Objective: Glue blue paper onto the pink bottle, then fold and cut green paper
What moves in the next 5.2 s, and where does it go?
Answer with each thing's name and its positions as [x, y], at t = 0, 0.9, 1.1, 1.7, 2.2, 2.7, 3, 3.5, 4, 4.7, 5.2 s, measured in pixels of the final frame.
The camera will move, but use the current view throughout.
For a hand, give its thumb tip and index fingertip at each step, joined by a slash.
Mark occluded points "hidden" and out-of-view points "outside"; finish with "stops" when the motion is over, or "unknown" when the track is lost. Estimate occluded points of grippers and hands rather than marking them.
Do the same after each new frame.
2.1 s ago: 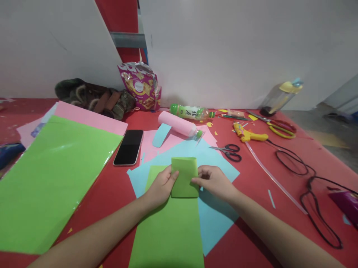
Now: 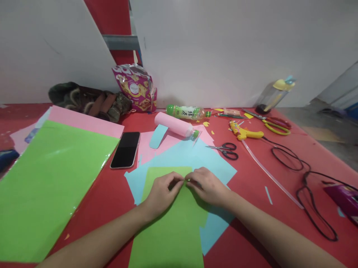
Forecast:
small folded green paper: [185, 192] [185, 187] [185, 191] [185, 191] [185, 189] [185, 192] [185, 185] [184, 183] [185, 193] [177, 171] [179, 173]
left hand: [183, 182]/[184, 184] [177, 175]/[180, 172] [180, 182]/[184, 186] [180, 180]/[180, 185] [178, 177]/[179, 181] [182, 181]/[180, 187] [175, 176]/[174, 181] [169, 170]/[173, 171] [183, 182]/[183, 187] [166, 165]/[169, 170] [168, 162]/[167, 167]
right hand: [189, 181]/[186, 182] [194, 183]/[193, 190] [189, 184]/[187, 187] [196, 183]/[192, 187] [195, 173]/[192, 172] [189, 182]/[190, 189] [194, 175]/[193, 180] [197, 172]/[195, 178] [189, 182]/[187, 185] [201, 172]/[199, 176] [194, 174]/[194, 163]

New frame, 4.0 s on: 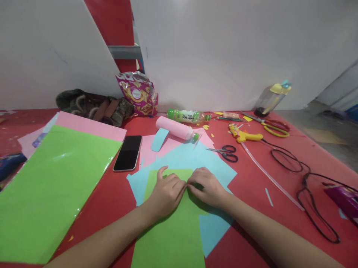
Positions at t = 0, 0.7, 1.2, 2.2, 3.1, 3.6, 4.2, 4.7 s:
small folded green paper: [186, 194] [178, 172] [180, 175] [190, 182] [199, 190] [199, 190] [198, 184] [197, 183]
left hand: [183, 184]/[184, 189] [168, 167]/[170, 172] [170, 164]/[169, 170] [177, 179]/[180, 168] [180, 186]/[182, 174] [184, 187]/[182, 172] [185, 187]/[180, 169] unknown
right hand: [189, 184]/[188, 187] [201, 174]/[199, 178] [195, 176]/[195, 165] [198, 175]/[198, 171] [199, 167]/[198, 167] [201, 169]/[197, 165] [201, 170]/[200, 162] [204, 172]/[201, 167]

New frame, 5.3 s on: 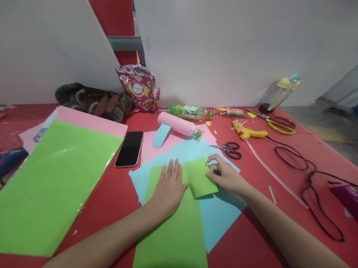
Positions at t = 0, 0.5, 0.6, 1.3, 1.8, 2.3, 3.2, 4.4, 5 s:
small folded green paper: [201, 178] [196, 168] [197, 168] [200, 163] [192, 175] [188, 167] [193, 184] [192, 187] [194, 178]
green paper piece: hidden [179, 190] [180, 191] [172, 192] [173, 170] stops
left hand: [186, 183]/[180, 166] [183, 177]/[181, 161] [184, 179]/[183, 162] [188, 186]/[182, 162] [179, 169]/[174, 155] [175, 164]/[174, 167] [184, 179]/[186, 172] [186, 181]/[192, 181] [189, 180]/[189, 186]
right hand: [207, 172]/[208, 165] [208, 168]/[209, 163] [209, 167]/[208, 164] [215, 163]/[210, 163] [209, 170]/[203, 174] [214, 164]/[209, 158] [210, 171]/[210, 175] [201, 185]/[204, 187] [204, 175]/[206, 157]

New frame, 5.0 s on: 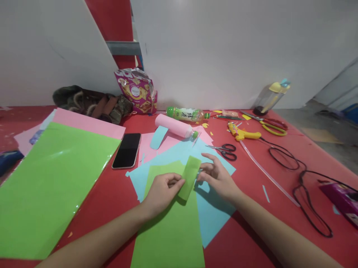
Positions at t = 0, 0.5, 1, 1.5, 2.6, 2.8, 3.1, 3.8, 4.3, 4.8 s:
small folded green paper: [190, 178] [190, 179] [191, 180] [188, 184] [189, 188] [189, 188] [190, 189] [188, 205] [188, 201] [189, 198]
left hand: [185, 180]/[185, 186] [188, 183]/[188, 193] [188, 183]/[189, 193] [186, 179]/[187, 188] [187, 183]/[191, 187] [188, 184]/[192, 188] [190, 183]/[191, 188] [191, 188]/[181, 198] [189, 185]/[182, 197] [187, 182]/[184, 193]
right hand: [199, 175]/[201, 157] [193, 181]/[194, 180] [192, 181]/[193, 181] [190, 186]/[191, 186] [192, 181]/[192, 182] [192, 181]/[192, 182] [192, 181]/[192, 183] [194, 181]/[198, 187] [192, 184]/[194, 177] [191, 184]/[197, 187]

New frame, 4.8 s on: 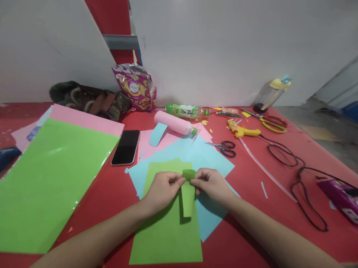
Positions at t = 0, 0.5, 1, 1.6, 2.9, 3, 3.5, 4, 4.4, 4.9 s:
small folded green paper: [188, 194] [188, 198] [187, 197] [188, 194] [189, 185] [189, 185] [189, 192] [190, 197] [190, 201] [196, 191]
left hand: [186, 178]/[183, 189] [187, 182]/[178, 192] [188, 183]/[180, 192] [187, 182]/[186, 179] [186, 179]/[185, 190] [185, 179]/[183, 191] [185, 177]/[185, 188] [188, 182]/[180, 194] [188, 186]/[182, 197] [188, 184]/[184, 191]
right hand: [190, 180]/[196, 183] [191, 178]/[197, 184] [193, 175]/[193, 179] [196, 174]/[191, 172] [191, 180]/[194, 183] [191, 181]/[193, 183] [191, 181]/[199, 189] [192, 178]/[200, 187] [196, 170]/[200, 185] [194, 176]/[191, 181]

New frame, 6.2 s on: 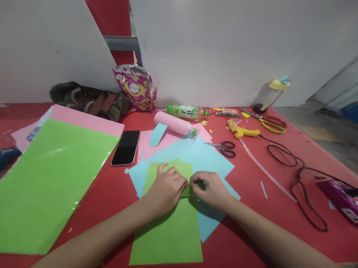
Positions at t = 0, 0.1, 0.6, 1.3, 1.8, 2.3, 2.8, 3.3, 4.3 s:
small folded green paper: [187, 190] [187, 191] [188, 190] [182, 173] [185, 174] [189, 208] [196, 203] [179, 171] [188, 189]
left hand: [184, 183]/[184, 189] [185, 184]/[185, 189] [183, 182]/[183, 187] [174, 170]/[174, 176] [189, 192]/[188, 188] [185, 182]/[185, 186] [186, 185]/[184, 191] [170, 163]/[170, 168] [178, 181]/[181, 188]
right hand: [195, 186]/[191, 191] [194, 185]/[191, 190] [198, 186]/[195, 189] [196, 177]/[194, 180] [190, 179]/[190, 183] [190, 185]/[190, 192] [194, 186]/[190, 192] [198, 171]/[195, 170] [195, 183]/[191, 189]

